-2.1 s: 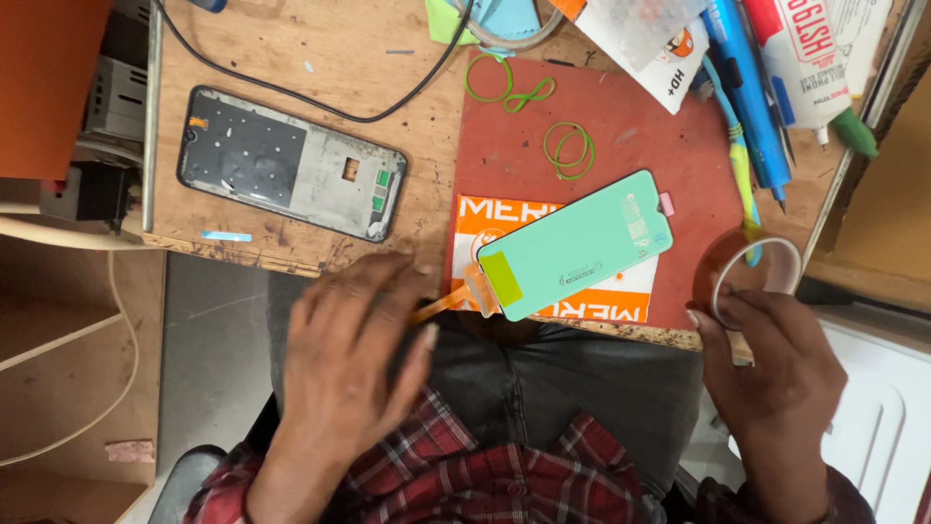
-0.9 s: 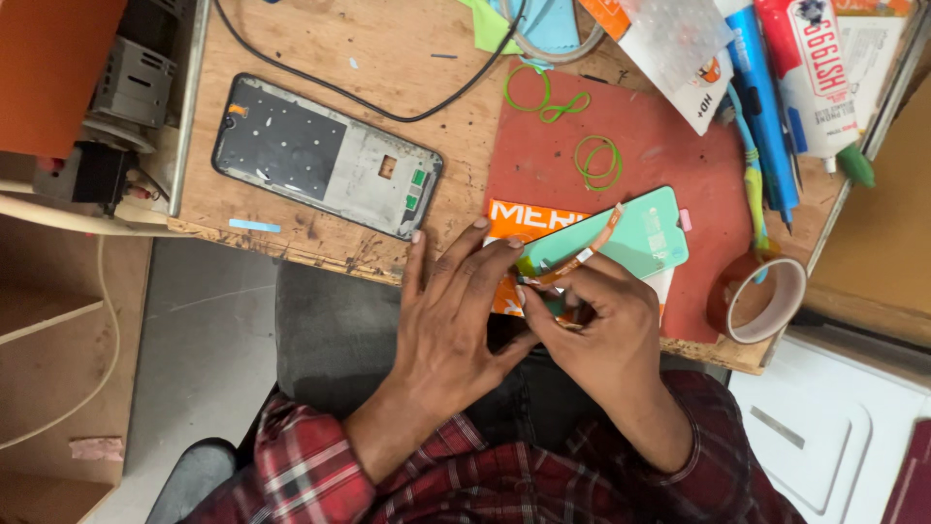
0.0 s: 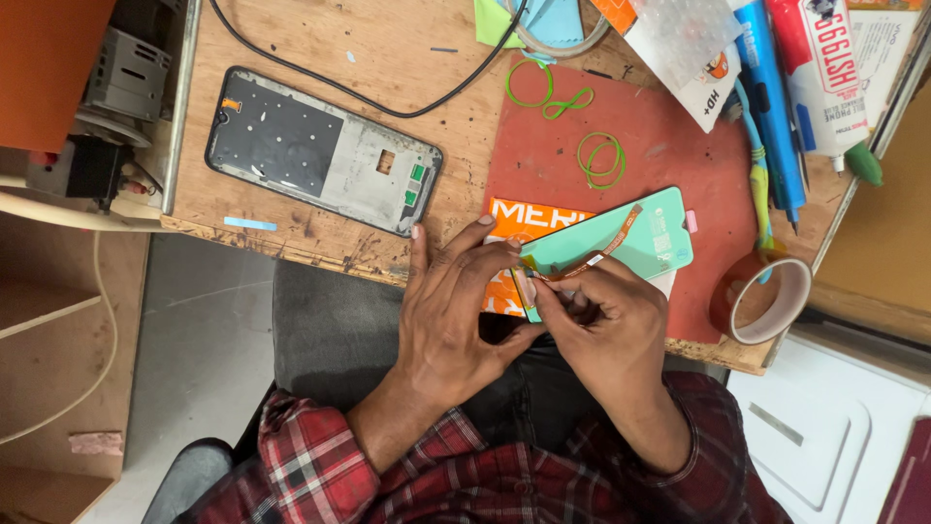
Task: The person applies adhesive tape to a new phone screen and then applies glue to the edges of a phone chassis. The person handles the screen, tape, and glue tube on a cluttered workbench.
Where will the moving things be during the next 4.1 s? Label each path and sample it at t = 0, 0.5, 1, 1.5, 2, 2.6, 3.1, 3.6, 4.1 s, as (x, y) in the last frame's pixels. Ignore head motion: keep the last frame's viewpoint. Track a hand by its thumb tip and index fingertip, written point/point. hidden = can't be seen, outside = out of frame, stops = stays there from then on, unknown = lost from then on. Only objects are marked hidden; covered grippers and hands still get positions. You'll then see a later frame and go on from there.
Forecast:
left hand: (534, 327)/(514, 256) (536, 323)/(518, 263) (539, 328)/(533, 261) (540, 323)/(526, 265) (542, 319)/(524, 263) (530, 323)/(522, 268) (531, 323)/(523, 248) (537, 322)/(523, 251) (539, 323)/(525, 261)
right hand: (535, 283)/(547, 274) (532, 283)/(551, 279) (535, 282)/(550, 279) (539, 279)/(554, 276) (579, 309)/(588, 285) (545, 336)/(536, 293) (538, 319)/(528, 277) (544, 301)/(537, 258) (557, 330)/(548, 289)

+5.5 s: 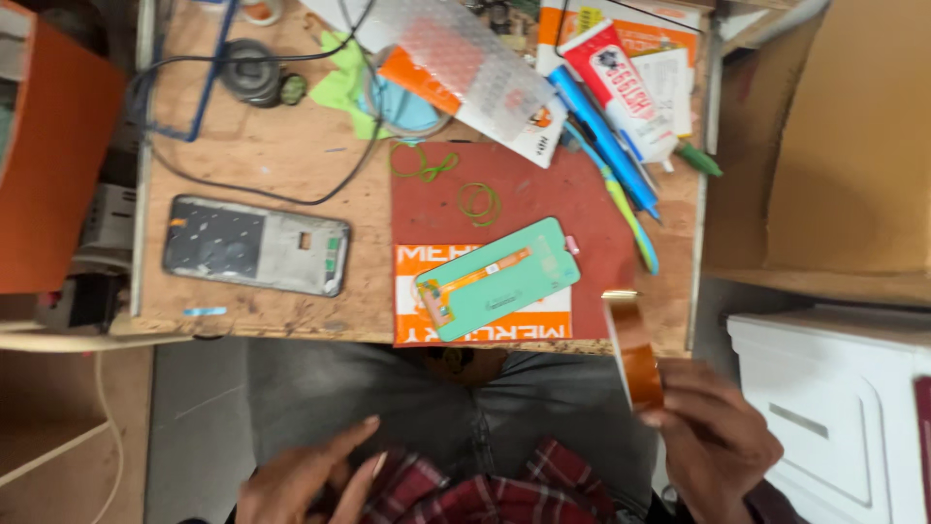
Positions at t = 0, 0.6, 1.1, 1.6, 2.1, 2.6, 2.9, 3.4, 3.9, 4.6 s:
amber tape roll: (633, 352) (494, 421) (470, 431) (461, 403) (474, 408) (473, 397) stops
left hand: (377, 468)/(367, 423) (454, 379)/(454, 371) (431, 385)/(428, 379) (422, 361)/(418, 360) (421, 301)/(419, 293) (415, 293)/(411, 283) stops
right hand: (641, 403)/(655, 393) (530, 475)/(541, 455) (495, 495)/(506, 465) (485, 447)/(495, 443) (492, 404)/(496, 422) (477, 384)/(490, 403) (470, 382)/(483, 402) stops

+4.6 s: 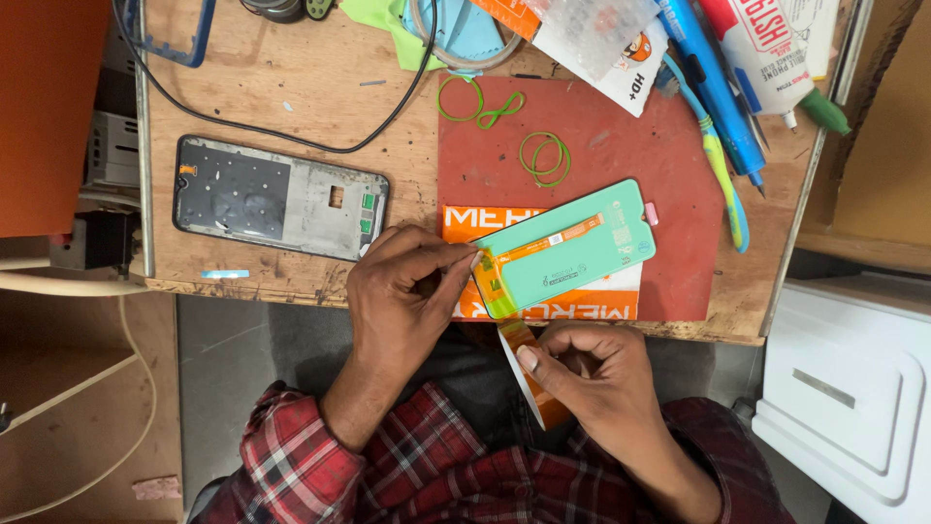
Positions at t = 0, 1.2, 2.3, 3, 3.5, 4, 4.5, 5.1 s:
mint green phone screen: (561, 249) (561, 247) (561, 249) (561, 248) (557, 246) (544, 250) stops
amber tape roll: (532, 377) (535, 377) (531, 378) (533, 379) (533, 371) (523, 368) (511, 371) (505, 373)
left hand: (471, 259)/(469, 244) (497, 274)/(470, 244) (478, 240)/(465, 240) (465, 333)/(499, 279) (452, 333)/(500, 295) (488, 335)/(486, 267) (491, 345)/(487, 268) (487, 341)/(481, 258)
right hand: (527, 354)/(543, 378) (526, 358)/(542, 378) (525, 358)/(542, 380) (530, 361)/(542, 379) (541, 360)/(539, 372) (576, 357)/(563, 350) (528, 321)/(526, 313) (530, 323)/(537, 316)

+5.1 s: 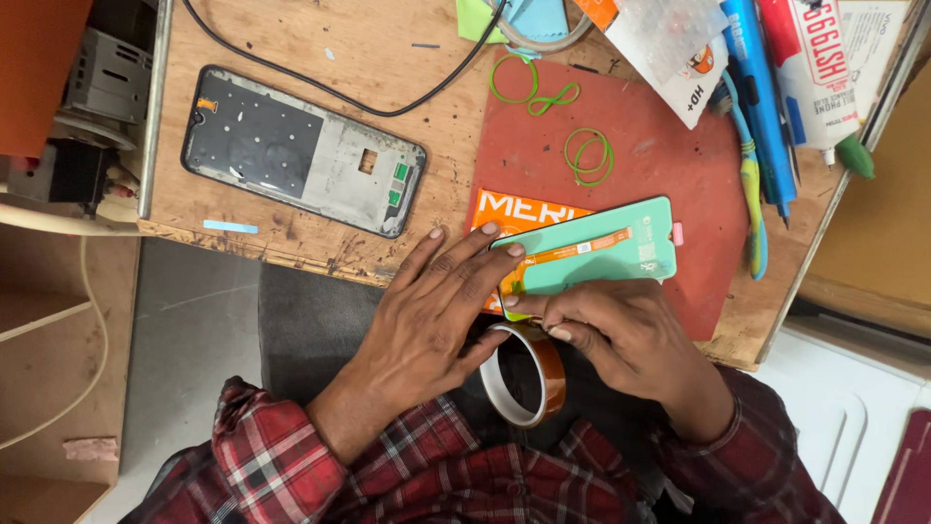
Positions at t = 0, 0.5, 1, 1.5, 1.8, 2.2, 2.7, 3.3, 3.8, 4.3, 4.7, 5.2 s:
mint green phone screen: (583, 258) (582, 258) (584, 252) (585, 254) (585, 253) (587, 255) (586, 255) (587, 271) (583, 273) stops
amber tape roll: (522, 374) (520, 373) (516, 373) (512, 372) (511, 372) (508, 370) (508, 369) (508, 366) (515, 383) (507, 387) (507, 388) (494, 398)
left hand: (502, 339)/(516, 254) (499, 337)/(513, 253) (504, 339)/(520, 266) (501, 337)/(516, 271) (500, 336)/(515, 274) (499, 335)/(509, 270) (498, 334)/(510, 275) (508, 345)/(508, 335) (509, 359)/(513, 342) (489, 356)/(498, 343) (494, 348)/(474, 343) (493, 362)/(463, 351)
right hand: (553, 327)/(560, 320) (569, 302)/(559, 293) (523, 315)/(521, 304) (522, 322)/(519, 305) (527, 323)/(521, 307) (534, 328)/(516, 299) (546, 322)/(536, 298) (560, 310)/(569, 302) (552, 311)/(565, 304) stops

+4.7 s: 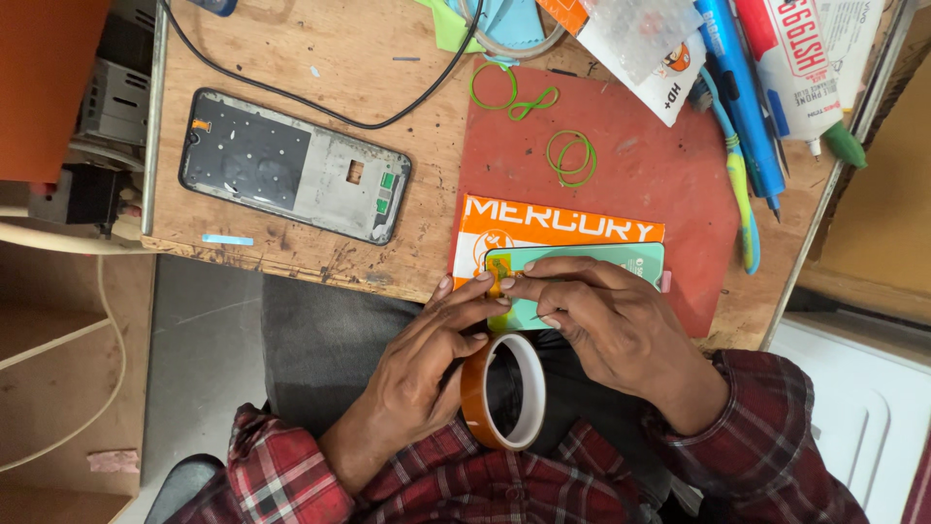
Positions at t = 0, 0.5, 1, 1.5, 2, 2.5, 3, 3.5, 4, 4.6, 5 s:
mint green phone screen: (576, 285) (577, 283) (579, 281) (579, 265) (593, 266) (593, 266) (593, 266) (589, 266) (581, 264) (317, 185) (326, 163)
amber tape roll: (503, 392) (490, 402) (496, 430) (502, 423) (347, 286) (377, 64) (372, 38) stops
black and grey phone chassis: (295, 166) (295, 166) (295, 166) (295, 166) (295, 166) (295, 166) (316, 170) (306, 172) (213, 201) (48, 379) (320, 495)
orange and white Mercury card: (559, 258) (559, 258) (559, 258) (559, 258) (559, 258) (559, 258) (559, 258) (568, 243) (563, 242) (302, 170) (307, 161)
left hand: (489, 352)/(467, 348) (487, 366)/(456, 355) (451, 379)/(452, 373) (455, 379)/(448, 375) (318, 257)/(286, 249) outside (296, 219)/(243, 73) (269, 223)/(233, 82) (190, 267)/(14, 102) outside outside/(272, 263)
right hand: (540, 312)/(558, 309) (542, 309)/(558, 308) (529, 345)/(543, 340) (649, 311)/(653, 313) (760, 249)/(769, 237) (766, 262)/(777, 250) (776, 263)/(809, 232) (588, 318)/(628, 235) (585, 312)/(608, 241) (333, 250)/(327, 168) (534, 367)/(504, 265)

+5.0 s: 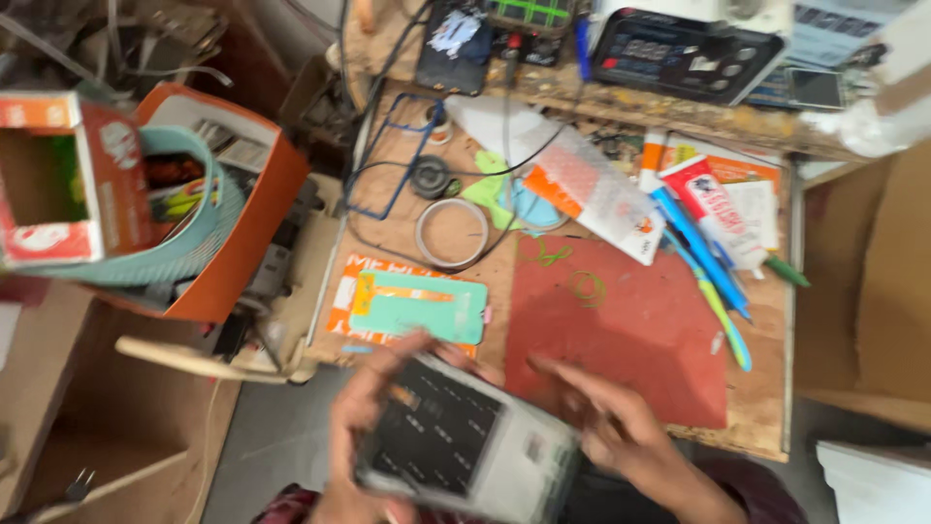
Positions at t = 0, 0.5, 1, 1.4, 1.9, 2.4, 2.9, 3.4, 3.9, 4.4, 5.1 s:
black and grey phone chassis: (468, 441) (703, 500) (593, 361) (583, 351) (575, 346) stops
red and white glue tube: (713, 213) (713, 213) (722, 220) (878, 218) (653, 349) (647, 369) (642, 366) stops
left hand: (393, 519)/(428, 342) (599, 460)/(627, 358) (529, 316)/(583, 272) (524, 314)/(575, 269) (514, 305)/(567, 270) stops
right hand: (576, 436)/(546, 369) (714, 458)/(713, 458) (750, 265)/(786, 240) (896, 281)/(847, 251) (623, 351)/(623, 295) (600, 355)/(610, 308) (595, 349)/(607, 304) stops

